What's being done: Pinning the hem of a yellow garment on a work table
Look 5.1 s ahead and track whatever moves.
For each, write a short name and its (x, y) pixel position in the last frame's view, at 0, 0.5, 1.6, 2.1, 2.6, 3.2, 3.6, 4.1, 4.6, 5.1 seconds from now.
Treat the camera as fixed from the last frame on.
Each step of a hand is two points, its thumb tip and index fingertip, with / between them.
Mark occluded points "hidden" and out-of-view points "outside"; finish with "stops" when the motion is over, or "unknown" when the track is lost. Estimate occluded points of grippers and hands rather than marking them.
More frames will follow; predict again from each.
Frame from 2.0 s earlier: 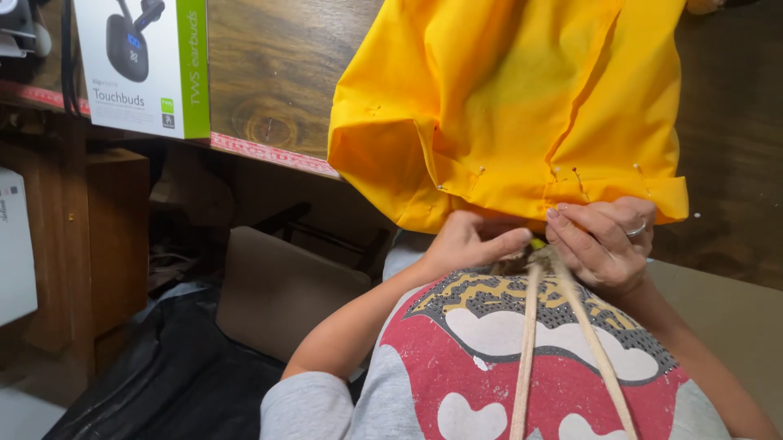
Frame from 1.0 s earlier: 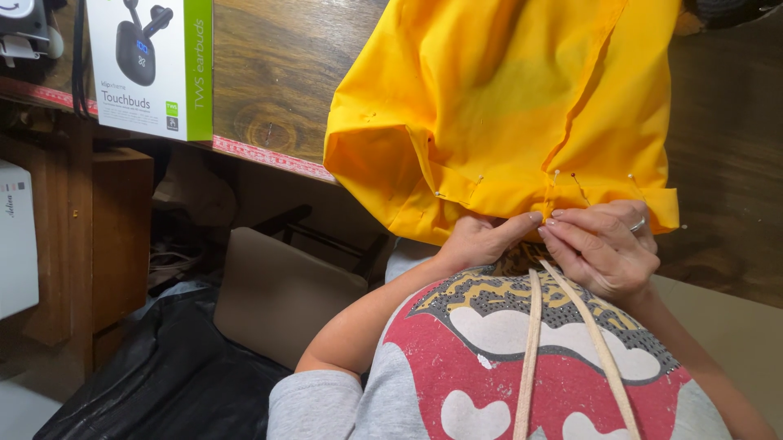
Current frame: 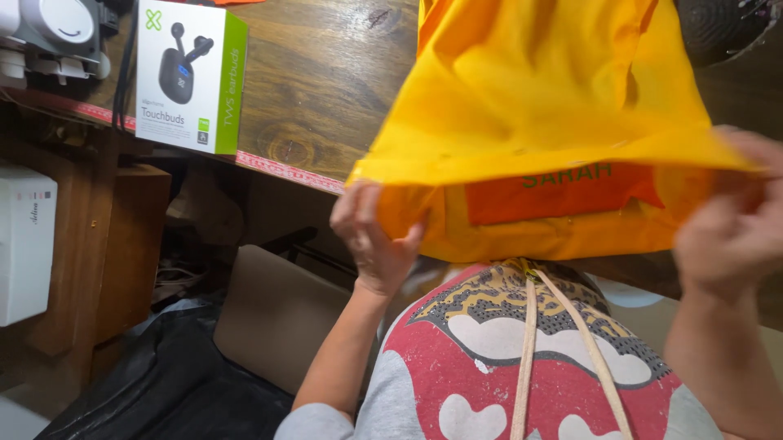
yellow garment: (551, 122) (527, 114) (495, 102) (437, 73) (500, 101) (494, 106) (487, 110) (494, 112) stops
left hand: (418, 208)/(374, 188) (274, 133)/(277, 114) (363, 168)/(310, 151) (277, 120)/(288, 106) (306, 174)/(305, 127) (307, 160)/(316, 142) (421, 182)/(436, 166) (442, 183)/(441, 176) stops
right hand: (738, 169)/(729, 141) (774, 180)/(771, 167) (665, 262)/(702, 213) (530, 178)/(537, 143) (657, 235)/(678, 186) (622, 218)/(592, 180) (461, 184)/(457, 173) (450, 182)/(453, 172) (455, 188)/(454, 182) (467, 196)/(455, 187)

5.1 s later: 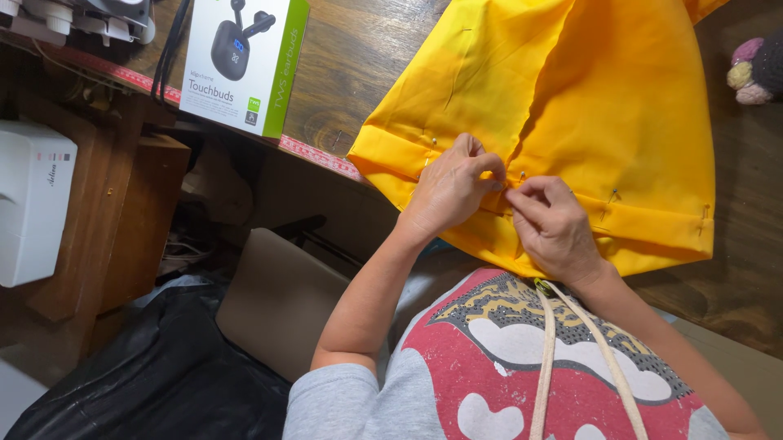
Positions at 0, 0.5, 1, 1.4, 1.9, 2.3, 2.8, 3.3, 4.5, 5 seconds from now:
left hand: (497, 186)/(497, 183) (493, 197)/(489, 196) (487, 192)/(492, 178) (502, 227)/(502, 187) (487, 211)/(490, 185) (490, 183)/(487, 180) (500, 182)/(494, 177) (493, 196)/(492, 187) (489, 188)/(503, 164) (498, 188)/(488, 183)
right hand: (517, 203)/(506, 193) (503, 193)/(505, 183) (506, 186)/(508, 184) (508, 182)/(512, 183) (508, 191)/(512, 182) (505, 186)/(514, 183) (504, 186)/(514, 183) (504, 185)/(513, 180) (501, 204)/(513, 200) (509, 201)/(510, 190)

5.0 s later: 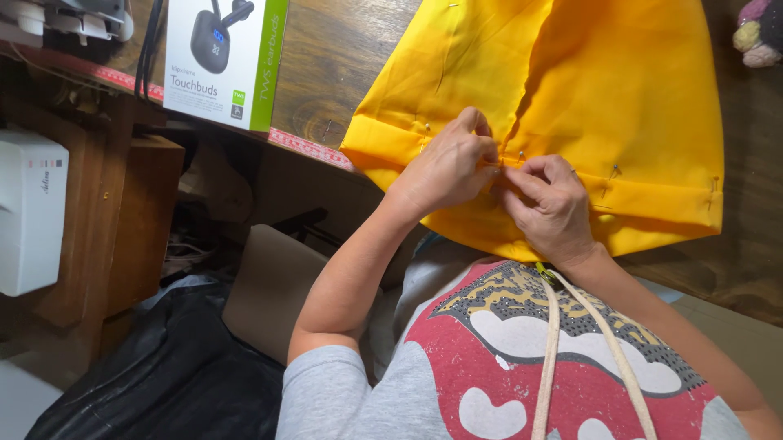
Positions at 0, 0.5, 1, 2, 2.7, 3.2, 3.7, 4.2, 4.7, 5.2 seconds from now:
left hand: (494, 172)/(484, 167) (495, 169)/(493, 167) (490, 166)/(487, 166) (502, 197)/(505, 173) (497, 223)/(500, 169) (492, 220)/(497, 172) (488, 209)/(500, 185) (493, 221)/(506, 187) (494, 219)/(507, 182) (500, 225)/(501, 169)
right hand: (507, 185)/(506, 173) (505, 183)/(501, 171) (506, 175)/(510, 168) (514, 167)/(512, 161) (513, 167)/(509, 156) (502, 169)/(499, 158) (511, 168)/(500, 167) (504, 159)/(506, 150) stops

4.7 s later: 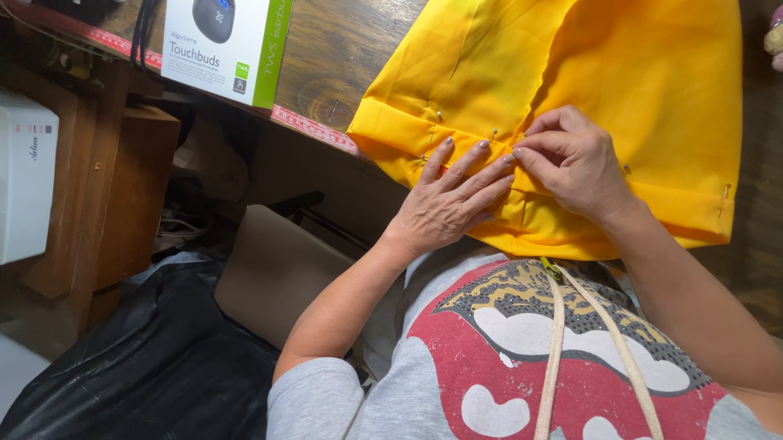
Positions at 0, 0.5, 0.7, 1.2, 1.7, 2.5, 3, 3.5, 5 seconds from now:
left hand: (501, 214)/(516, 177) (507, 220)/(512, 162) (494, 150)/(498, 140) (495, 142)/(495, 138) (494, 207)/(504, 180) (498, 170)/(512, 154) (499, 181)/(510, 155) (484, 187)/(517, 148) (510, 184)/(516, 174)
right hand: (519, 148)/(517, 146) (516, 149)/(520, 145) (519, 151)/(518, 146) (522, 149)/(523, 145) (518, 148)/(517, 138) (525, 194)/(515, 179) (523, 186)/(511, 170) (516, 179)/(517, 171) (528, 162)/(528, 154)

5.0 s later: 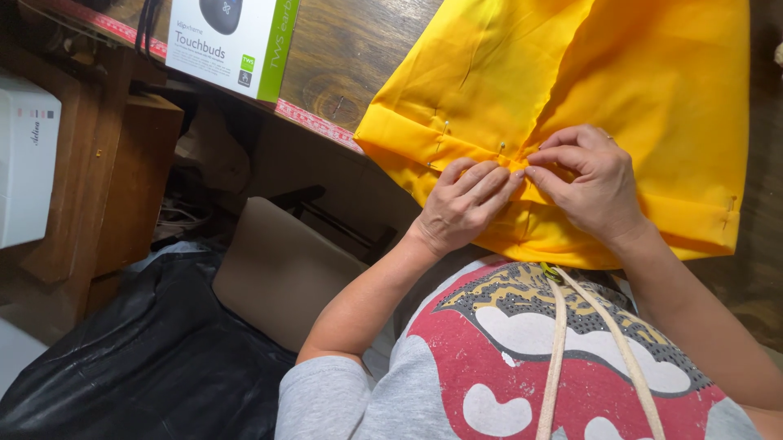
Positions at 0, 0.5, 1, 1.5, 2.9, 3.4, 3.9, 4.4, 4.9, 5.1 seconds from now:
yellow garment: (581, 112) (564, 97) (571, 86) (571, 91) (588, 107) (585, 108) (584, 108) (580, 106) stops
left hand: (513, 187)/(519, 177) (494, 192)/(489, 181) (507, 188)/(473, 164) (519, 181)/(466, 152) (518, 177)/(471, 150) (513, 180)/(470, 156) (512, 181)/(473, 158) stops
right hand: (531, 165)/(532, 158) (528, 164)/(531, 163) (528, 164)/(532, 164) (544, 171)/(535, 172) outside (532, 167)/(545, 166) (524, 179)/(534, 182) (525, 162)/(536, 160) (519, 154)/(524, 145) (517, 159)/(522, 150)

